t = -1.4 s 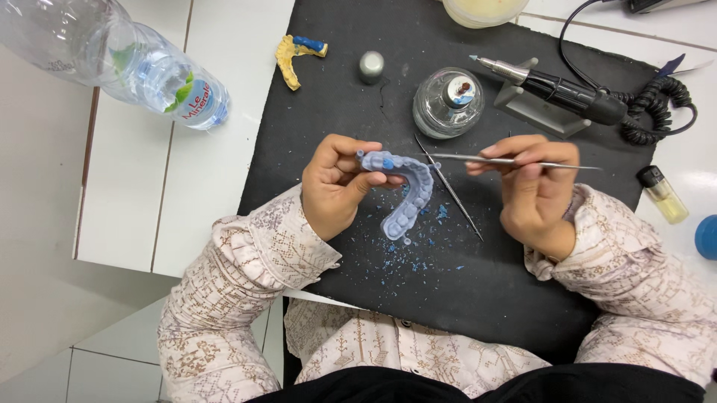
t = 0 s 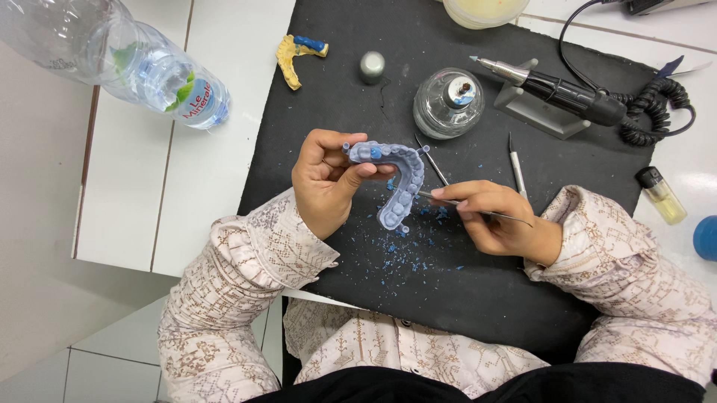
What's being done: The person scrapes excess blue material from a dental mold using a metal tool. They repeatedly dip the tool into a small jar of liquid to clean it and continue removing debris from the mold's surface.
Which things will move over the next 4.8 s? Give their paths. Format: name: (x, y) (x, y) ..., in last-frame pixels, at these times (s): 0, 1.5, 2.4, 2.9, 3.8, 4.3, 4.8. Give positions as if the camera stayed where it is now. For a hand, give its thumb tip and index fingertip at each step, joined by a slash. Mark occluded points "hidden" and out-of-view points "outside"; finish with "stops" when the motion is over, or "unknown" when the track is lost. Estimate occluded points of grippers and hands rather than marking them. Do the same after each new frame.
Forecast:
metal wax tool with hooked tip: (476, 208) (567, 90) (550, 136) (545, 139) (554, 125) (541, 123) (541, 121)
right hand: (462, 210)/(463, 204) (608, 90)/(602, 91) (553, 140)/(574, 130) (553, 141)/(574, 127) (566, 126)/(581, 114) (558, 119)/(566, 111) (559, 122)/(572, 112)

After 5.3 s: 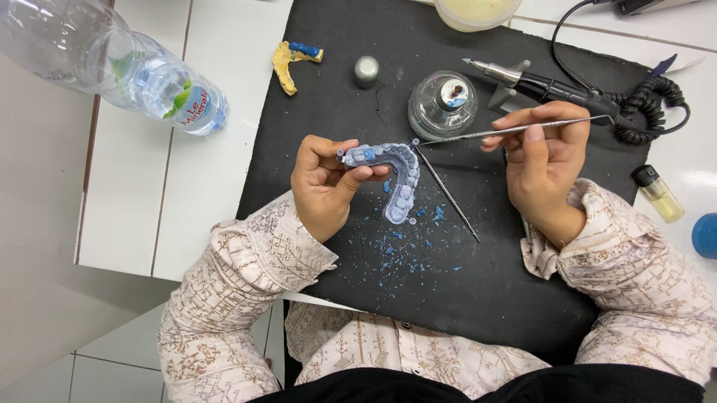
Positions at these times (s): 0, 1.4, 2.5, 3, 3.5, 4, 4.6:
blue-gray dental mold: (403, 168) (404, 169) (404, 167) (388, 175) (386, 182) (402, 183) (423, 203)
metal wax tool with hooked tip: (518, 130) (510, 156) (540, 156) (558, 172) (549, 126) (570, 142) (524, 215)
left hand: (365, 170)/(351, 150) (365, 171)/(351, 151) (363, 171)/(350, 152) (350, 180)/(340, 161) (349, 185)/(336, 166) (366, 188)/(356, 168) (383, 208)/(370, 188)
right hand: (532, 126)/(541, 114) (514, 160)/(526, 146) (549, 160)/(570, 148) (607, 195)/(630, 171) (575, 134)/(596, 125) (586, 148)/(609, 130) (551, 224)/(569, 199)

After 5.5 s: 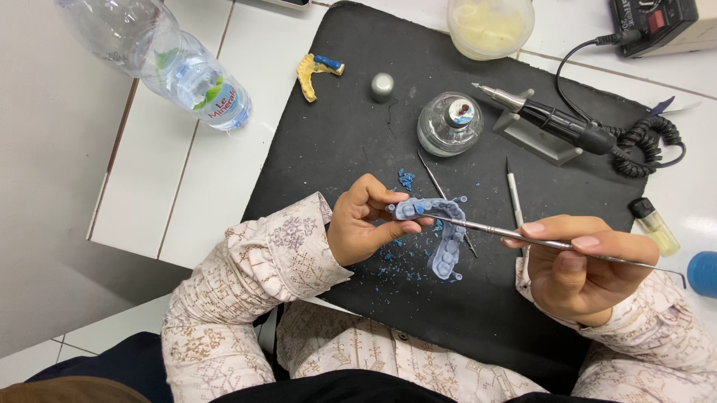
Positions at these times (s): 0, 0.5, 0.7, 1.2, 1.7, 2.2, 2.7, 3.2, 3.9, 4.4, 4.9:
metal wax tool with hooked tip: (549, 243) (550, 243) (549, 244) (556, 240) (583, 121) (575, 109) (575, 111) (573, 112) (552, 194) stops
right hand: (573, 257)/(589, 232) (574, 258)/(593, 233) (574, 258)/(590, 233) (585, 255)/(604, 230) (613, 123)/(617, 123) (614, 110)/(608, 109) (611, 109)/(604, 111) (612, 109)/(603, 113) (598, 188)/(589, 193) (593, 193)/(591, 188) (589, 195)/(586, 190)

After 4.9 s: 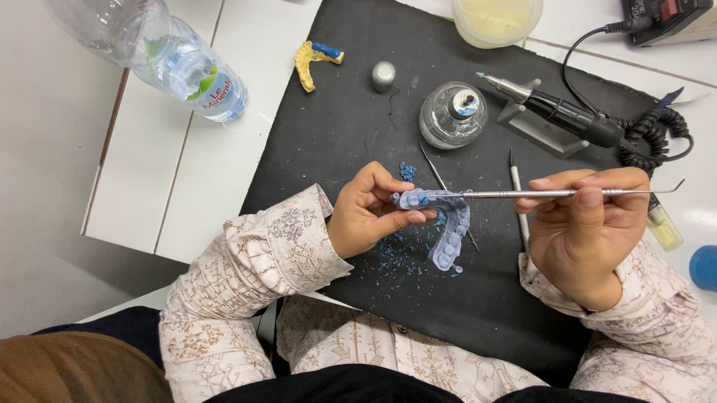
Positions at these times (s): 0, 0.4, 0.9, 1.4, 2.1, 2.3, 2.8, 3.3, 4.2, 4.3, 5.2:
blue-gray dental mold: (455, 215) (455, 215) (454, 215) (443, 226) (427, 253) (418, 253) (374, 194) (373, 192) (367, 186) stops
metal wax tool with hooked tip: (555, 194) (554, 194) (559, 194) (588, 200) (591, 150) (592, 153) (537, 169) (518, 173) (519, 185) (509, 204) (405, 197)
left hand: (413, 216)/(401, 194) (414, 216)/(402, 194) (412, 215)/(400, 195) (407, 217)/(407, 189) (408, 230)/(421, 203) (406, 228)/(427, 196) (378, 155)/(394, 153) (378, 150)/(394, 152) (373, 141)/(394, 140) (369, 139)/(391, 135) (364, 139)/(389, 122)
right hand: (593, 191)/(589, 186) (592, 192)/(588, 187) (603, 190)/(596, 189) (654, 198)/(632, 201) (639, 160)/(618, 154) (634, 160)/(625, 149) (532, 177)/(549, 173) (507, 172)/(516, 179) (506, 186)/(518, 192) (490, 206)/(503, 211) (504, 207)/(504, 183)

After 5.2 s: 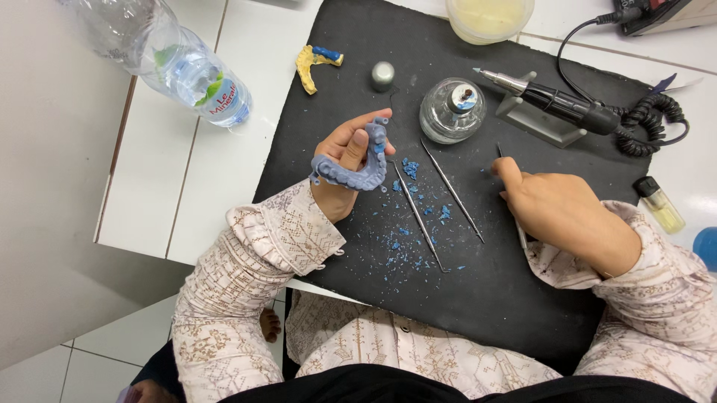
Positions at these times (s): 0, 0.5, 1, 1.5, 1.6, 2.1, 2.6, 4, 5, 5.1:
blue-gray dental mold: (362, 178) (378, 210) (395, 244) (401, 252) (401, 252) (402, 255) (402, 256) (410, 256) (409, 257) (415, 255)
silver-handled craft knife: (511, 196) (524, 227) (521, 251) (518, 272) (519, 270) (520, 268) (526, 247) (521, 253) (535, 243) (534, 252)
left hand: (361, 130)/(386, 115) (380, 160)/(407, 150) (411, 197)/(445, 204) (418, 207)/(446, 216) (418, 207)/(447, 217) (421, 212)/(445, 219) (420, 214)/(442, 219) (420, 209)/(436, 209) (423, 213)/(435, 210) (420, 213)/(428, 207)
right hand: (504, 193)/(504, 170) (524, 253)/(509, 238) (487, 251)/(493, 241) (473, 260)/(483, 261) (472, 261)/(482, 260) (473, 257)/(482, 256) (499, 261)/(488, 242) (489, 261)/(487, 252) (495, 253)/(497, 243) (512, 264)/(501, 252)

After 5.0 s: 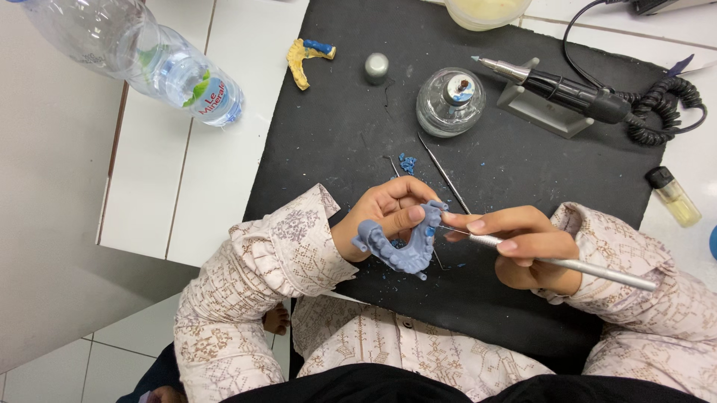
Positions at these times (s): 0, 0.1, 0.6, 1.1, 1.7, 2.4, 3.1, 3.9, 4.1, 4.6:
blue-gray dental mold: (408, 255) (414, 253) (423, 249) (423, 248) (422, 254) (425, 254) (420, 249) (443, 249) stops
silver-handled craft knife: (543, 256) (542, 268) (530, 274) (528, 272) (542, 255) (534, 270) (540, 224) (510, 285) (509, 284) (527, 279)
left hand: (422, 210)/(435, 204) (419, 210)/(427, 201) (416, 216)/(419, 206) (419, 211)/(423, 203) (418, 213)/(427, 207) (419, 212)/(424, 208) (421, 215)/(426, 208) (418, 231)/(410, 204) stops
right hand: (498, 253)/(501, 246) (517, 266)/(505, 256) (500, 262)/(474, 237) (477, 248)/(489, 252) (496, 260)/(498, 247) (494, 260)/(491, 249) (506, 224)/(493, 223) (475, 266)/(478, 257) (472, 263)/(478, 256) (486, 255)/(492, 251)

